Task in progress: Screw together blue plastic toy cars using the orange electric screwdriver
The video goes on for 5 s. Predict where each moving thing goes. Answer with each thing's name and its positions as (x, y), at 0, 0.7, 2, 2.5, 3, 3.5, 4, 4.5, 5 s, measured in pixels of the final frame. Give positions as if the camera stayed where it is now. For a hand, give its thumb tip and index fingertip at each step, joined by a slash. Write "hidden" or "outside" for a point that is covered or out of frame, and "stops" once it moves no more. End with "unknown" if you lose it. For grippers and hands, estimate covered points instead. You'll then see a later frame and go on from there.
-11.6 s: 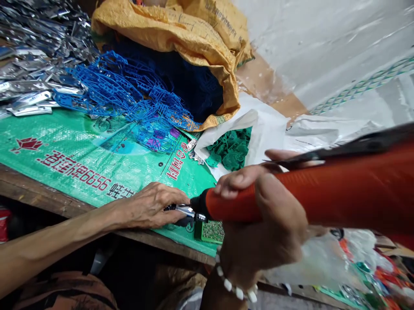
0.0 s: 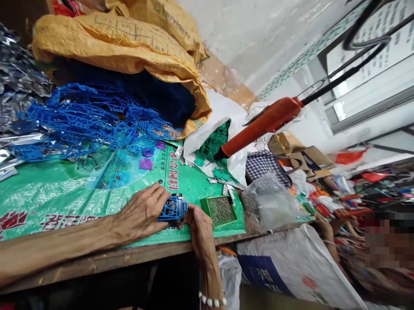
black toy car with blue frame: (170, 209) (172, 211) (140, 190) (152, 211) (155, 216) (154, 215) (147, 214) stops
purple plastic car window piece: (146, 164) (146, 164) (146, 164) (183, 184) (182, 197) (180, 211) (144, 209) (146, 213) (145, 214)
left hand: (164, 214)/(170, 203) (169, 220)/(171, 206) (144, 201)/(140, 190) (146, 222)/(152, 203) (150, 222)/(152, 204) (147, 220)/(153, 182) (142, 217)/(153, 181) (152, 225)/(155, 186) (148, 224)/(156, 188)
right hand: (195, 206)/(184, 207) (183, 210)/(182, 217) (148, 165)/(146, 166) (180, 183)/(178, 180) (177, 211)/(173, 202) (179, 210)/(182, 200) (146, 216)/(139, 202) (146, 220)/(147, 199) (142, 223)/(147, 202)

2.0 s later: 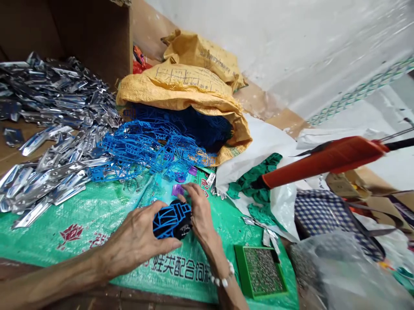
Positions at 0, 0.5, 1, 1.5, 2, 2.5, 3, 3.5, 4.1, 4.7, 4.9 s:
black toy car with blue frame: (170, 220) (178, 247) (180, 253) (179, 254) (175, 256) (177, 257) (176, 259) (177, 257) (177, 257) (186, 256) (184, 256)
purple plastic car window piece: (178, 190) (215, 221) (212, 238) (208, 256) (173, 249) (174, 253) (173, 253) (173, 254) (173, 254) hidden hidden
left hand: (173, 235)/(169, 220) (170, 259)/(179, 239) (174, 261)/(179, 238) (172, 259)/(185, 216) (168, 254)/(185, 216) (178, 268)/(186, 222) (173, 265)/(187, 224) (171, 260)/(184, 246) (172, 264)/(179, 251) (188, 267)/(180, 260) (184, 262)/(179, 256)
right hand: (180, 193)/(177, 192) (212, 220)/(208, 215) (204, 255)/(200, 239) (208, 254)/(211, 242) (174, 257)/(170, 240) (173, 263)/(178, 237) (168, 265)/(177, 241) (166, 263)/(178, 234) (168, 259)/(175, 235) (180, 278)/(198, 233) (175, 282)/(196, 233)

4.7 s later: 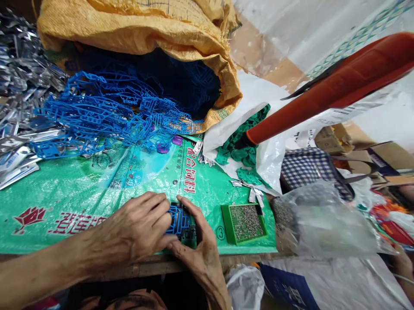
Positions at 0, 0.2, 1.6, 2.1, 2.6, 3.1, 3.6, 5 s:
black toy car with blue frame: (169, 220) (169, 221) (165, 220) (160, 218) (164, 221) stops
green plastic car hood piece: (248, 177) (248, 177) (248, 177) (252, 175) (236, 183) (196, 204) (194, 206) (181, 224)
left hand: (171, 230)/(165, 225) (168, 226)/(165, 222) (159, 220)/(168, 222) (150, 217)/(176, 206) (160, 225)/(181, 205) (159, 222)/(180, 202) (157, 219)/(186, 198) (160, 228)/(182, 217)
right hand: (165, 239)/(181, 199) (161, 243)/(179, 200) (157, 247)/(173, 202) (235, 182)/(237, 174) (237, 184)/(232, 185) (203, 211)/(205, 206) (190, 214)/(191, 202) (177, 249)/(180, 213)

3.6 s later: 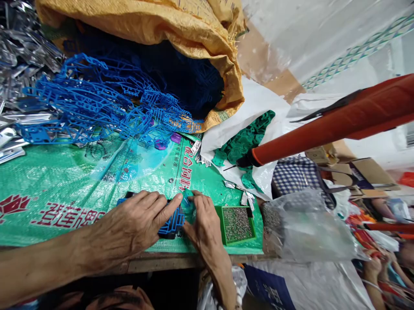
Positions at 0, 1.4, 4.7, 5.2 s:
orange electric screwdriver: (333, 122) (333, 122) (409, 230) (395, 224)
black toy car with blue frame: (162, 217) (160, 218) (203, 228) (196, 226)
green plastic car hood piece: (188, 205) (175, 222) (230, 228) (222, 226)
left hand: (150, 215)/(181, 196) (152, 225)/(176, 215) (200, 234)/(219, 237) (196, 225)/(217, 216)
right hand: (183, 212)/(185, 200) (169, 246)/(174, 211) (291, 206)/(302, 184) (281, 202)/(290, 187)

